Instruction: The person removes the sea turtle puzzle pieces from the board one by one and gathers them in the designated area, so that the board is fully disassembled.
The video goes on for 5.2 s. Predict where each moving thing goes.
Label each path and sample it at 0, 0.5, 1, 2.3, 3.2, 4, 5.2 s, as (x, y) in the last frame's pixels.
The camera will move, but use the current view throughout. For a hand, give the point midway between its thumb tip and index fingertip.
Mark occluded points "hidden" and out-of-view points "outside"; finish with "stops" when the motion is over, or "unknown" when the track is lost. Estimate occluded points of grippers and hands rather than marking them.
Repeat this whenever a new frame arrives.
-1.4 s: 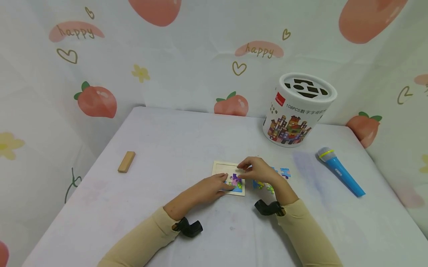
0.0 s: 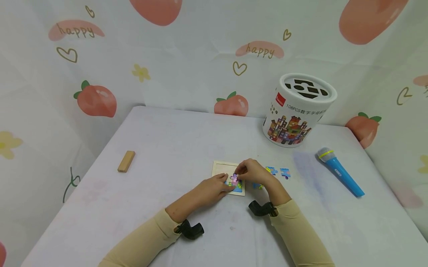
purple jigsaw piece: (235, 178) (236, 178) (238, 178) (270, 180) (286, 186) stops
right hand: (235, 177) (235, 176) (239, 176) (272, 177) (288, 182) stops

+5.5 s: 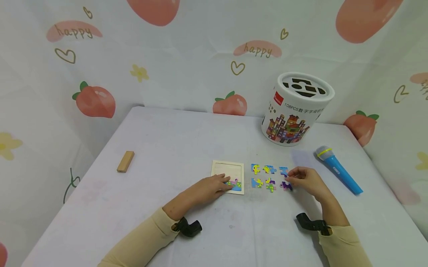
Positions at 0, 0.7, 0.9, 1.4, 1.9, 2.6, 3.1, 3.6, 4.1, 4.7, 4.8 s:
left hand: (227, 191) (225, 186) (223, 185) (217, 183) (213, 183) unknown
right hand: (286, 178) (277, 178) (273, 179) (262, 178) (245, 176) (222, 179) (216, 183) (215, 183) (216, 182) stops

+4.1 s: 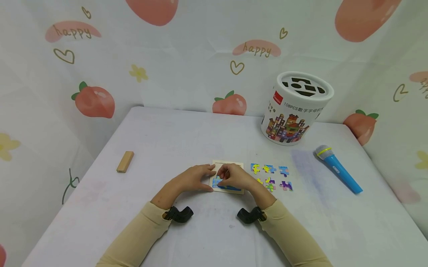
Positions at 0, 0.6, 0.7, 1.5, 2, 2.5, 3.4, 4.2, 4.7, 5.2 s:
blue corner jigsaw piece: (217, 182) (217, 183) (217, 182) (225, 183) (236, 187) (244, 189) (253, 196) (258, 199) stops
right hand: (216, 182) (216, 179) (216, 179) (224, 179) (235, 182) (243, 185) (254, 193) (258, 197) stops

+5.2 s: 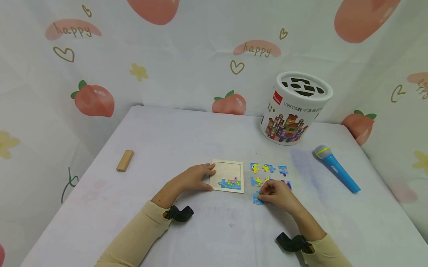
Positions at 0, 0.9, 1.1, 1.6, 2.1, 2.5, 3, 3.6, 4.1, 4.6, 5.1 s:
right hand: (258, 197) (257, 191) (253, 189) (243, 184) (235, 180) (228, 180) (225, 183) (226, 185) (226, 185) (226, 182) (228, 181)

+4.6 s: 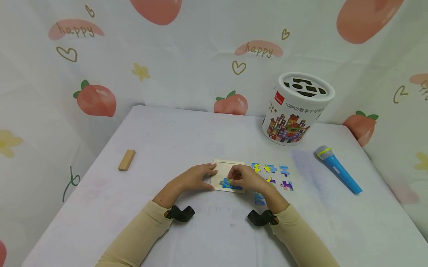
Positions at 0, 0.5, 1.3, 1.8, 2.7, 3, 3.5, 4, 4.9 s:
blue and green edge jigsaw piece: (227, 182) (230, 183) (242, 184) (251, 185) (265, 191) (268, 193) (272, 198) (273, 200) (274, 201)
right hand: (228, 182) (230, 181) (243, 182) (251, 183) (266, 188) (269, 190) (272, 194) (274, 197) (274, 199)

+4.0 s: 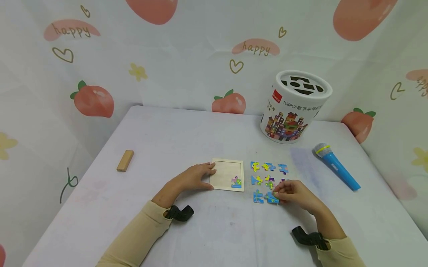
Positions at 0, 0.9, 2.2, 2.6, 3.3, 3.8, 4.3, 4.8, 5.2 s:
right hand: (273, 195) (273, 197) (273, 197) (273, 194) (266, 189) (258, 185) (249, 182) (240, 181) (236, 179)

